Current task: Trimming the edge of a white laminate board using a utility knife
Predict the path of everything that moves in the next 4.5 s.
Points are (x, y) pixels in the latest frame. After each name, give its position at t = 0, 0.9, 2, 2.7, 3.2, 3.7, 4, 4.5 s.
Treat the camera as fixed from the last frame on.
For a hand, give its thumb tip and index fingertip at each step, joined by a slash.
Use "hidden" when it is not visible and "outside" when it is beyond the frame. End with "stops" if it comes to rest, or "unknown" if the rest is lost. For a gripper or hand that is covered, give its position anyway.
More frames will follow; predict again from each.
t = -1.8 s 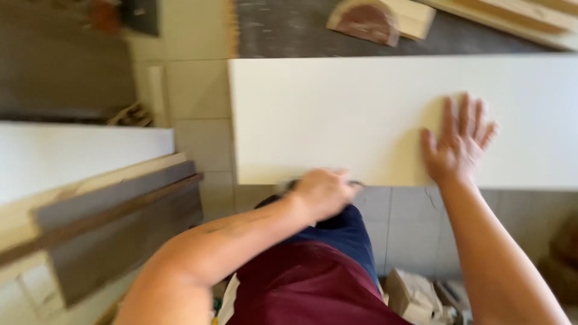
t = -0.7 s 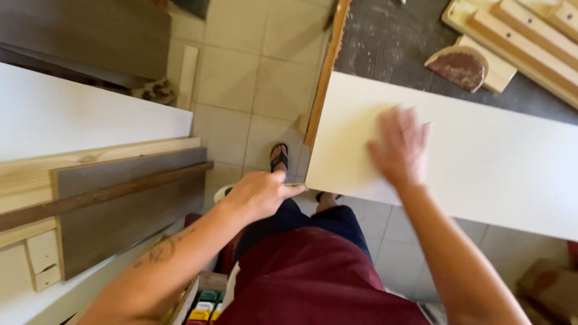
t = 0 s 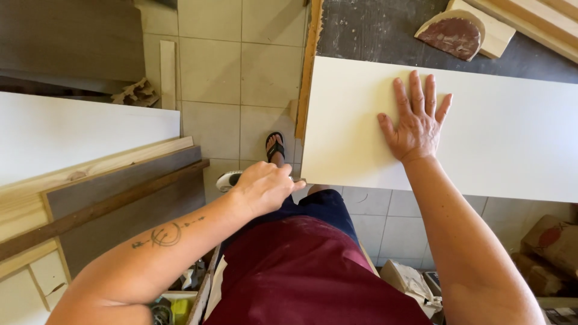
utility knife: (257, 181) (261, 184) (250, 158) (272, 105) (271, 110) (270, 117) (271, 122) (271, 137)
left hand: (293, 189)/(291, 187) (292, 190)/(297, 193) (265, 156)/(264, 146) (305, 113)/(296, 113) (303, 115)/(296, 115) (303, 120)/(297, 128) (299, 130)/(295, 132) (300, 147)/(293, 151)
right hand: (380, 114)/(397, 79) (380, 113)/(397, 78) (283, 190)/(280, 157) (370, 94)/(388, 57) stops

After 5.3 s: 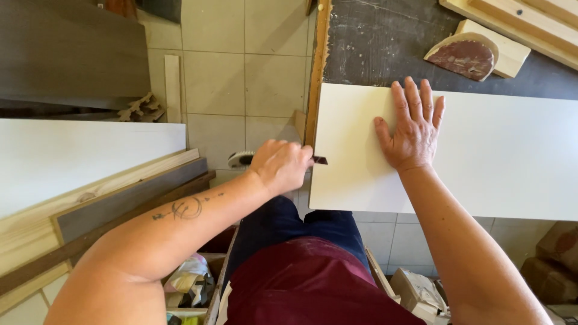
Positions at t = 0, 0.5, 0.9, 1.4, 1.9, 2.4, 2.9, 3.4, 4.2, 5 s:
white laminate board: (456, 153) (451, 151) (452, 152) (451, 152) (471, 154) (449, 147) (498, 159) (498, 154) (517, 156) (466, 150)
utility knife: (277, 160) (275, 167) (276, 182) (267, 204) (267, 207) (349, 212) (390, 223) (399, 209) (433, 211) (477, 212)
left hand: (309, 165)/(302, 165) (306, 171)/(298, 170) (307, 190)/(298, 193) (300, 207)/(288, 216) (286, 202)/(273, 208) (364, 214)/(354, 208) (412, 226)/(423, 218) (413, 212)/(435, 212) (452, 214)/(470, 216) (489, 220)/(506, 219)
right hand: (378, 119)/(395, 83) (376, 119)/(395, 82) (376, 119)/(395, 83) (379, 119)/(397, 84) (333, 222)/(324, 204) (477, 229)/(495, 209) (536, 174)/(573, 151) (561, 168)/outside (563, 168)/outside outside

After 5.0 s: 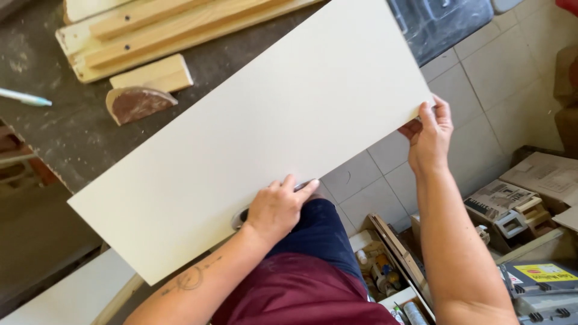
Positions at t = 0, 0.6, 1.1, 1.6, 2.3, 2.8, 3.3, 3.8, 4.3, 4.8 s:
white laminate board: (266, 135) (279, 125) (269, 135) (256, 139) (268, 128) (281, 117) (267, 126) (235, 164) (279, 131) (292, 129)
utility knife: (275, 200) (302, 184) (275, 208) (304, 184) (359, 151) (375, 134) (339, 176) (342, 184) (378, 170) (412, 153)
left hand: (294, 199)/(316, 184) (316, 186)/(338, 169) (297, 201)/(309, 182) (327, 180)/(343, 166) (374, 148)/(397, 133) (390, 131)/(413, 117) (350, 166)/(346, 167) (348, 173)/(349, 185) (377, 151)/(383, 165) (411, 131)/(417, 138)
right hand: (428, 103)/(429, 97) (404, 116)/(431, 93) (353, 152)/(356, 143) (424, 100)/(423, 100) (430, 105)/(415, 105) (424, 107)/(408, 105) (426, 109)/(412, 100) (348, 95)/(317, 85) (353, 93)/(308, 87) (357, 94)/(311, 87)

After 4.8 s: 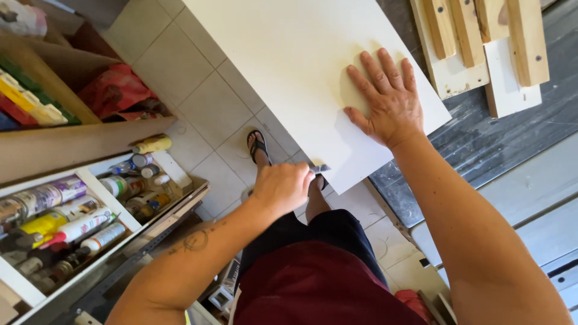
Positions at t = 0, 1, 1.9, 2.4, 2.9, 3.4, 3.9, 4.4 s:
white laminate board: (307, 45) (314, 56) (310, 60) (304, 48) (294, 34) (290, 33) (304, 50) (287, 15)
utility knife: (289, 178) (298, 181) (310, 201) (269, 147) (285, 168) (276, 153) (300, 204) (288, 205)
left hand: (310, 172)/(303, 181) (316, 171)/(310, 183) (332, 190)/(327, 197) (287, 140)/(275, 152) (310, 167)/(300, 176) (299, 149)/(292, 159) (330, 209)/(320, 209) (305, 205)/(288, 215)
right hand: (345, 110)/(349, 65) (348, 109)/(352, 66) (347, 110)/(350, 66) (347, 108)/(350, 68) (347, 108)/(351, 66) (347, 109)/(351, 67) (346, 107)/(350, 67) (298, 142)/(303, 108)

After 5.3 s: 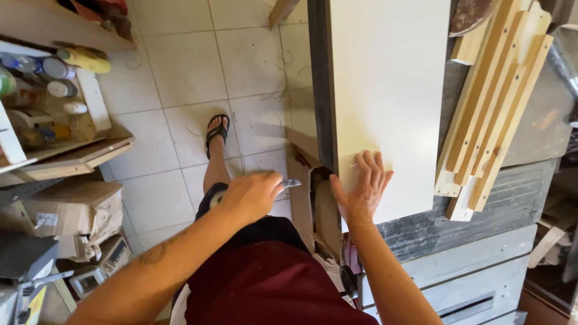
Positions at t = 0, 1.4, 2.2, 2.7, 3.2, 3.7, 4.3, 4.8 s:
utility knife: (256, 191) (329, 119) (329, 121) (329, 124) (342, 119) (331, 124) (319, 139) (301, 169)
left hand: (282, 189)/(277, 188) (336, 147)/(333, 147) (340, 152)/(334, 151) (342, 154)/(337, 156) (350, 151)/(340, 153) (353, 151)/(341, 156) (351, 143)/(349, 141) (322, 167)/(320, 169)
right hand: (333, 175)/(356, 156) (332, 176)/(375, 158) (331, 177)/(375, 158) (331, 177)/(375, 159) (330, 177)/(376, 159) (332, 176)/(376, 159) (334, 162)/(370, 152) (326, 195)/(339, 177)

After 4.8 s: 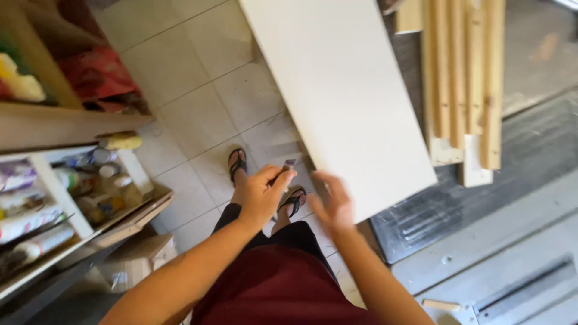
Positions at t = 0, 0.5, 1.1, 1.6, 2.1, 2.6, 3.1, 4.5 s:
white laminate board: (332, 72) (332, 72) (332, 72) (335, 78) (341, 83) (349, 86) (356, 87) (386, 101)
utility knife: (274, 179) (451, 228) (379, 220) (359, 226) (362, 223) (374, 219) (379, 218) (384, 215)
left hand: (292, 172)/(292, 173) (327, 195)/(316, 184) (386, 236)/(376, 211) (366, 236)/(386, 217) (366, 232)/(390, 216) (379, 228)/(399, 210) (385, 227)/(401, 210) (392, 225)/(406, 207)
right hand: (309, 195)/(316, 176) (438, 235)/(440, 240) (402, 226)/(406, 220) (420, 201)/(437, 183) (420, 199)/(437, 182) (422, 199)/(438, 183) (422, 200)/(437, 183) (429, 200)/(454, 186)

